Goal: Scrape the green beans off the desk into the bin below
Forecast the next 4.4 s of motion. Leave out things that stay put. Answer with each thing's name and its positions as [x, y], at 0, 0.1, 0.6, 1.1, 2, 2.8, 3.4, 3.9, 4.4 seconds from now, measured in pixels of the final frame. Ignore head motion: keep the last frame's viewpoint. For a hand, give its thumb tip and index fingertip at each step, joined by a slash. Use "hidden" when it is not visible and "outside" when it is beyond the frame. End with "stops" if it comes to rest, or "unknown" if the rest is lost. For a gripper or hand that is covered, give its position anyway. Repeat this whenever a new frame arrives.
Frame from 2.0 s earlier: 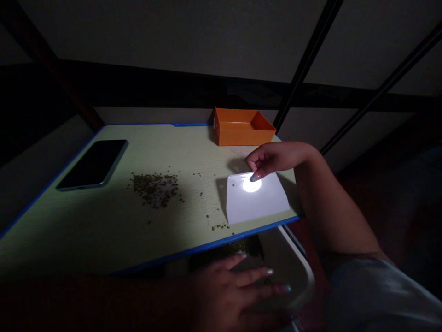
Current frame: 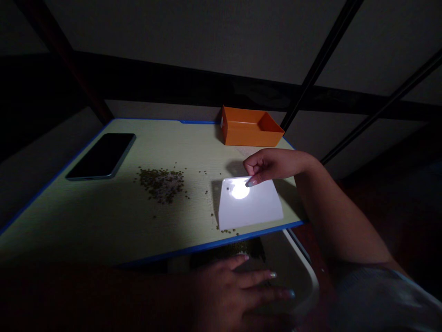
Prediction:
white plastic scraper: [249, 203] [249, 202] [244, 201] [246, 210] [242, 206] [242, 176] [241, 209] [240, 170] [236, 172]
left hand: outside/[291, 323] outside/[291, 325] outside/[286, 321] [261, 331]/[287, 319] outside/[290, 322] [260, 330]/[281, 310] [249, 314]/[272, 302] [243, 307]/[257, 297] [247, 310]/[267, 297]
right hand: [249, 188]/[260, 179] [249, 187]/[259, 179] [244, 188]/[256, 179] [245, 194]/[256, 185] [243, 190]/[253, 182] [249, 163]/[257, 159] [238, 192]/[246, 182] [244, 154]/[250, 155] [237, 157]/[243, 158]

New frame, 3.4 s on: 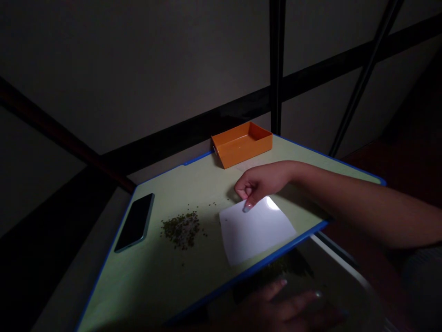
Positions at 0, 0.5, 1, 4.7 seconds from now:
white plastic scraper: [256, 230] [244, 188] [242, 192] [216, 209]
pile of green beans: [182, 230] [182, 230] [182, 230] [177, 236]
left hand: outside/[335, 327] outside/[319, 323] outside/[329, 321] outside
right hand: [246, 215]/[252, 200] [242, 173]/[248, 171] [236, 178]/[243, 176] [217, 197]/[222, 188]

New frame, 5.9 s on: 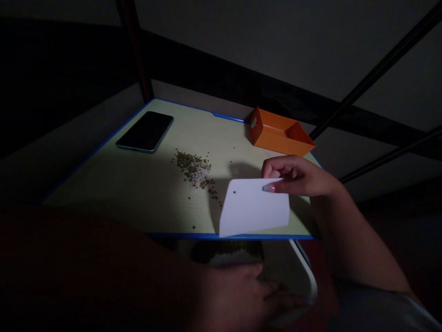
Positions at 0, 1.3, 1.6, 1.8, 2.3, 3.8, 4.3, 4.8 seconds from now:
white plastic scraper: [255, 206] [253, 207] [250, 205] [248, 203] [245, 203] [247, 167] [269, 184] [269, 187]
left hand: [250, 328]/[279, 321] [254, 327]/[274, 323] [250, 294]/[268, 298] [260, 308]/[279, 312] [259, 326]/[288, 324] unknown
right hand: [264, 193]/[271, 188] [264, 199]/[279, 188] [262, 196]/[277, 188] [257, 194]/[269, 188] [258, 193]/[266, 189] [264, 157]/[266, 157] [282, 171]/[287, 167] [277, 178]/[284, 172]

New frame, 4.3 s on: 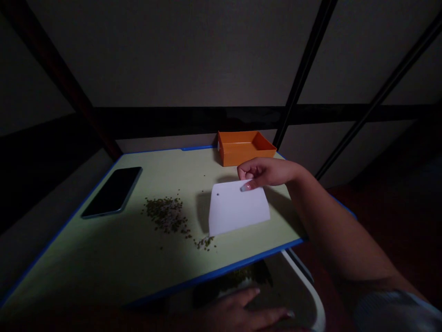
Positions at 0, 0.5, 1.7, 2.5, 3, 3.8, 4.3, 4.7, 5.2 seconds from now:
white plastic scraper: [238, 207] [241, 208] [232, 216] [244, 215] [239, 213] [241, 212] [238, 218] [243, 221] [246, 223]
left hand: outside outside outside/[296, 311] outside outside outside outside outside outside
right hand: [244, 191]/[250, 183] [243, 198]/[250, 188] [234, 201]/[244, 195] [244, 200]/[254, 192] [238, 199]/[248, 192] [238, 196]/[247, 192] [237, 201]/[246, 195] [240, 204]/[248, 197] [243, 206]/[253, 199]

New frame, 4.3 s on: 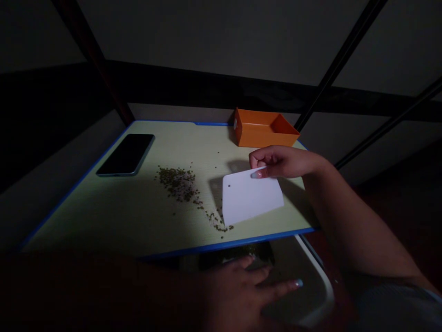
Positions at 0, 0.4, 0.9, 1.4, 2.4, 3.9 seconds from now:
white plastic scraper: [251, 196] [256, 201] [259, 203] [257, 197] [257, 205] [260, 202]
left hand: outside/[301, 330] outside outside outside outside/[320, 331] outside/[314, 330]
right hand: [253, 179]/[262, 175] [256, 183]/[265, 177] [259, 185]/[269, 180] [257, 181]/[269, 176] [257, 189]/[268, 181] [265, 193]/[275, 182]

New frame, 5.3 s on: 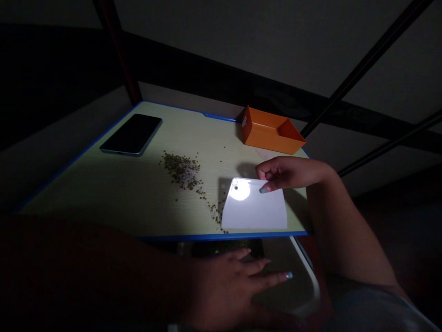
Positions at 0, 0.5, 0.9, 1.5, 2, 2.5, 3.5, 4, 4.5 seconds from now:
white plastic scraper: [255, 205] [255, 205] [253, 206] [253, 200] [257, 181] [260, 172] [247, 186] [249, 196] [254, 200]
left hand: [263, 329]/[299, 325] [264, 325]/[298, 324] [265, 326]/[299, 325] [263, 330]/[299, 327] [264, 325]/[296, 326] [256, 318]/[296, 322] [262, 331]/[294, 326] [262, 329]/[293, 326] [262, 325]/[294, 326]
right hand: [261, 196]/[272, 186] [262, 195]/[270, 187] [261, 196]/[267, 189] [261, 192]/[270, 185] [267, 173]/[273, 169] [270, 166]/[275, 161] [257, 178]/[263, 174] [258, 184]/[261, 180] [262, 185]/[264, 182]

